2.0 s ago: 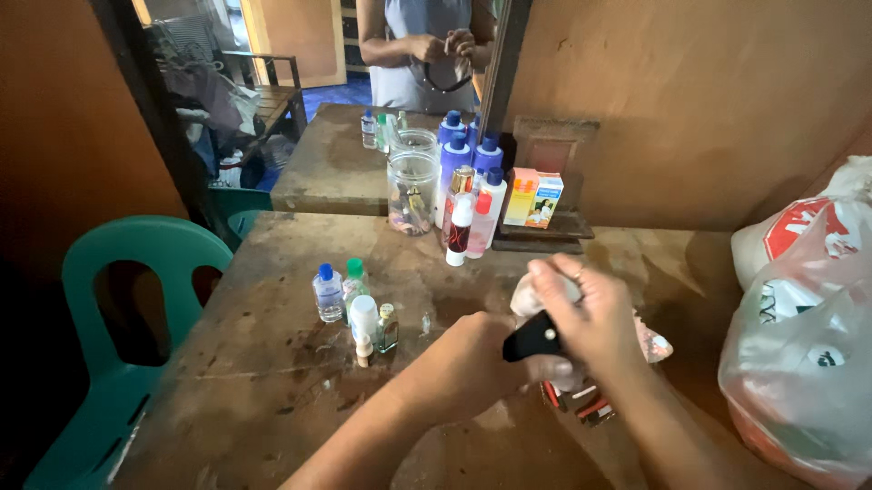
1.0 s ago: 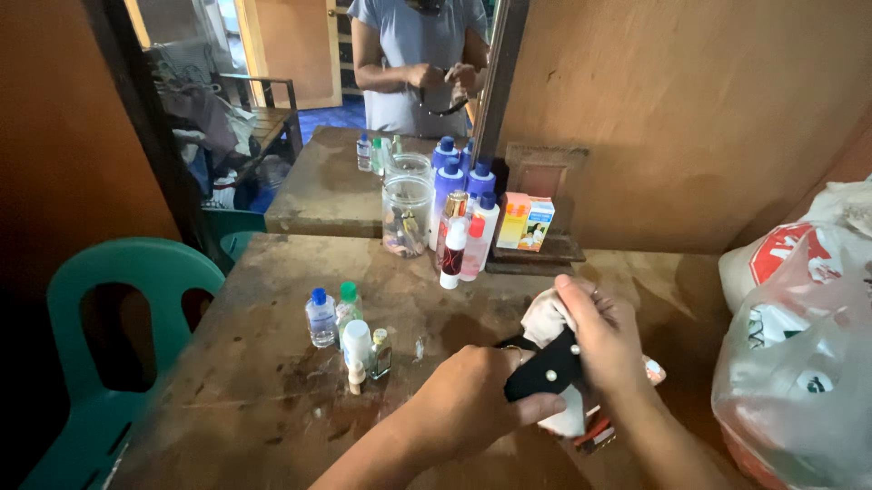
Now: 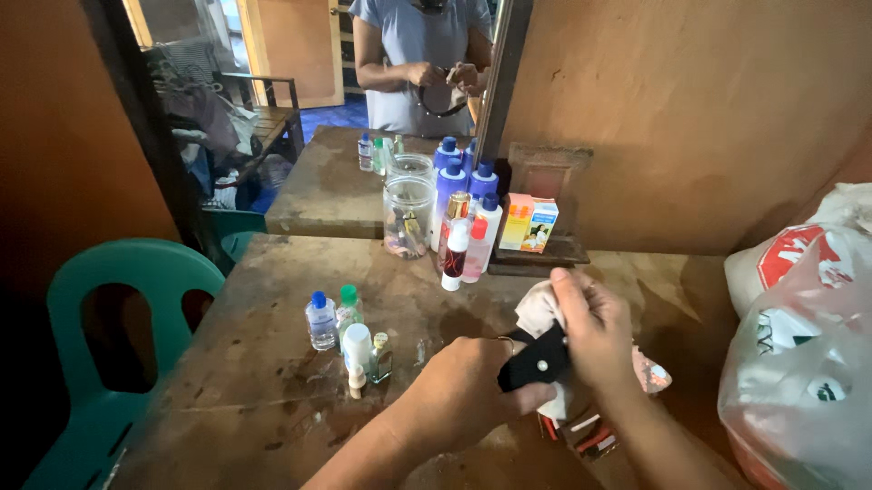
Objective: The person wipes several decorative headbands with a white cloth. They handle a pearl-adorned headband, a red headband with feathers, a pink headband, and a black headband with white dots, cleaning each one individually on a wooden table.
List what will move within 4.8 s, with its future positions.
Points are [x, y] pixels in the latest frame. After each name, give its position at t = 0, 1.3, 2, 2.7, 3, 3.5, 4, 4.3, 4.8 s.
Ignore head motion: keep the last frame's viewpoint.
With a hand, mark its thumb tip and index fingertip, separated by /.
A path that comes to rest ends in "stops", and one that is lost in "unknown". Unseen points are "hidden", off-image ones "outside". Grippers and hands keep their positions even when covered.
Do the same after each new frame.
black headband with pearls: [537, 361] [549, 346] [533, 315] [543, 299] [477, 256] [503, 274] [558, 337] [551, 350] [574, 343]
white cloth: [538, 309] [588, 303] [582, 299] [604, 322] [536, 304] [636, 220] [505, 273] [482, 289] [552, 251]
left hand: [543, 399]/[524, 385] [549, 387]/[531, 382] [537, 355]/[527, 347] [547, 372]/[521, 333] [483, 304]/[446, 249] [437, 300]/[465, 308] [473, 297]/[495, 301] [460, 308]/[486, 315] [490, 307]/[512, 299]
right hand: [559, 266]/[544, 285] [611, 269]/[604, 263] [590, 261]/[579, 252] [601, 242]/[574, 255] [588, 256]/[562, 249] [684, 190]/[744, 167] [524, 275]/[525, 244] [500, 311]/[495, 284] [561, 252]/[572, 223]

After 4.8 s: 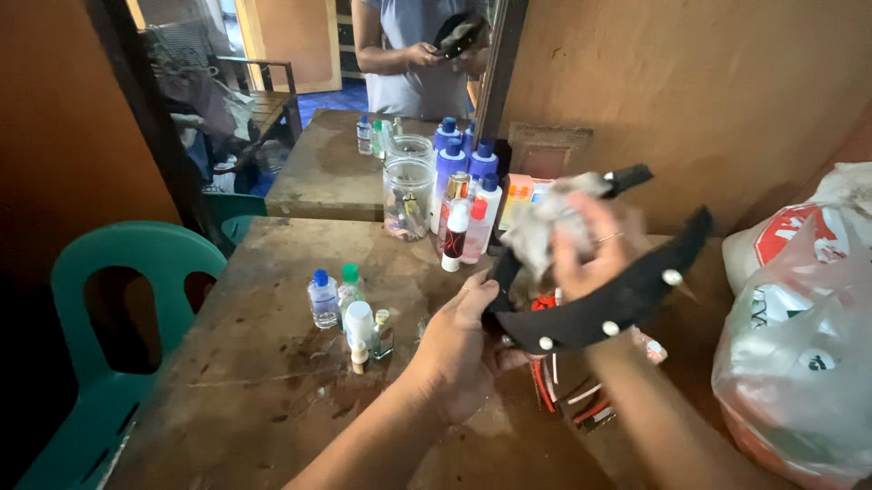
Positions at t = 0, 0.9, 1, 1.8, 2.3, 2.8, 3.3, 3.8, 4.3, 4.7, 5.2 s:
black headband with pearls: [572, 316] [452, 260] [453, 268] [482, 261] [452, 257] [462, 259] [469, 244] [501, 225] [521, 230] [484, 196] [485, 192]
white cloth: [552, 229] [493, 335] [540, 346] [615, 363] [504, 286] [544, 268] [528, 281] [623, 221] [577, 219] [564, 212] [565, 203]
left hand: [491, 282]/[512, 275] [436, 236]/[459, 212] [445, 238]/[465, 209] [463, 265]/[484, 231] [455, 253]/[464, 249] [457, 256]/[470, 237] [490, 247]/[498, 239] [463, 208]/[468, 215] [517, 241]/[519, 216] [480, 203]/[483, 196] [498, 205]/[489, 178]
right hand: [561, 230]/[572, 201] [496, 323]/[485, 308] [519, 318]/[504, 311] [588, 345]/[574, 336] [512, 264]/[519, 231] [545, 234]/[535, 225] [537, 267]/[538, 248] [652, 197]/[656, 174] [566, 228]/[573, 206] [556, 238]/[565, 210] [583, 200]/[588, 185]

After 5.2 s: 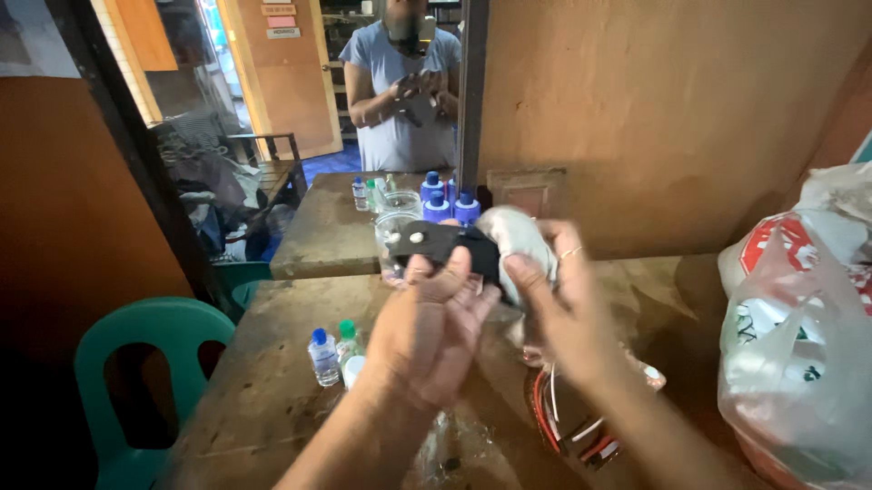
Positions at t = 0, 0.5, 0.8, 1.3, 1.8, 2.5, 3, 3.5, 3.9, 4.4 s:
black headband with pearls: [447, 245] [482, 269] [469, 270] [497, 269] [464, 258] [433, 256] [479, 246] [474, 255] [451, 256] [425, 265]
white cloth: [518, 249] [577, 249] [520, 245] [554, 226] [555, 255] [527, 241] [587, 236] [560, 218] [513, 239] [486, 251]
left hand: [458, 255]/[450, 233] [482, 283]/[473, 259] [461, 272]/[458, 268] [485, 260]/[493, 268] [451, 255]/[465, 260] [448, 252]/[448, 271] [442, 266]/[463, 261] [452, 271]/[470, 267] [464, 276]/[466, 280] [460, 285]/[463, 269]
right hand: [530, 246]/[538, 231] [581, 216]/[585, 214] [525, 251]/[534, 231] [560, 224]/[561, 217] [573, 274]/[541, 243] [543, 270]/[517, 241] [591, 230]/[596, 199] [577, 233]/[564, 199] [539, 268]/[512, 247] [515, 284]/[482, 267]

